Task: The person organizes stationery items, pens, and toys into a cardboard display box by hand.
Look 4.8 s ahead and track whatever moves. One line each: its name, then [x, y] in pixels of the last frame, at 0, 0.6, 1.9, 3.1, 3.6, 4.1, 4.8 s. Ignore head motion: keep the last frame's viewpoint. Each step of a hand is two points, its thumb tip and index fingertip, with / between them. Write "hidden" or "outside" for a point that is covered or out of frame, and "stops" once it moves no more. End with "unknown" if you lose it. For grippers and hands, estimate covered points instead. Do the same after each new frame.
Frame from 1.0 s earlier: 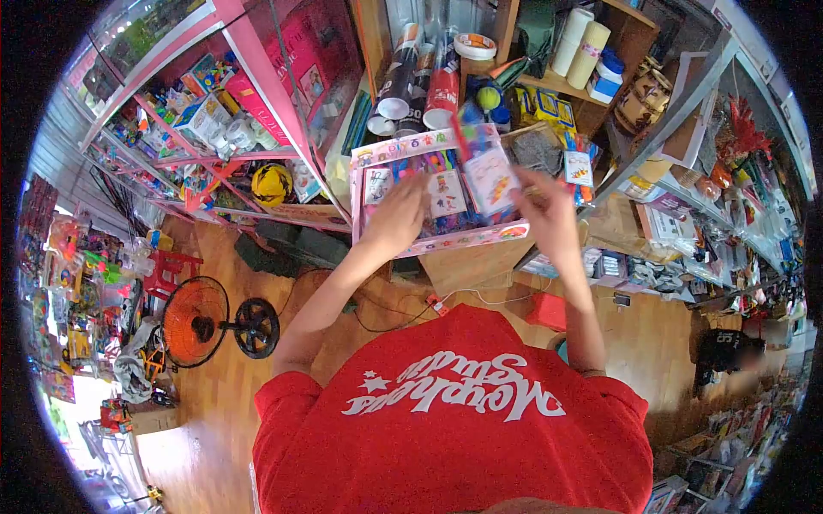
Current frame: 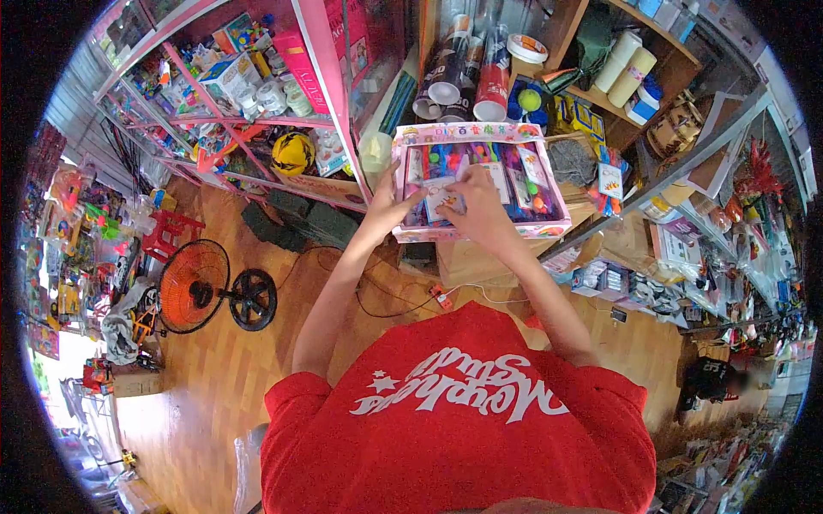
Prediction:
craft packet with orange pompoms and white label: [610, 180] [610, 180] [516, 182] [466, 175] stops
purple and blue craft packet: hidden hidden [617, 180] [610, 180] [625, 158] [518, 170] [515, 172]
left hand: [424, 191]/[399, 164] [418, 191]/[400, 162] [425, 197]/[408, 156] [464, 212]/[472, 175] stops
right hand: [443, 208]/[451, 189] [467, 191]/[468, 175] [550, 196]/[548, 189] [609, 181]/[634, 181] [625, 185]/[634, 177] [524, 213]/[519, 192] [480, 201]/[499, 165]

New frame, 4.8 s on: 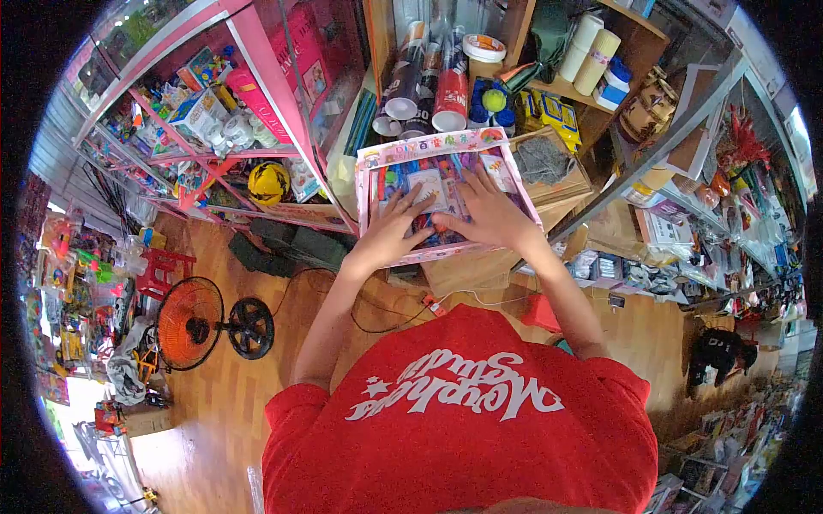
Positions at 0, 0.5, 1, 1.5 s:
right hand: [443, 219]/[461, 178] [449, 203]/[466, 168] [451, 191]/[461, 157] unknown

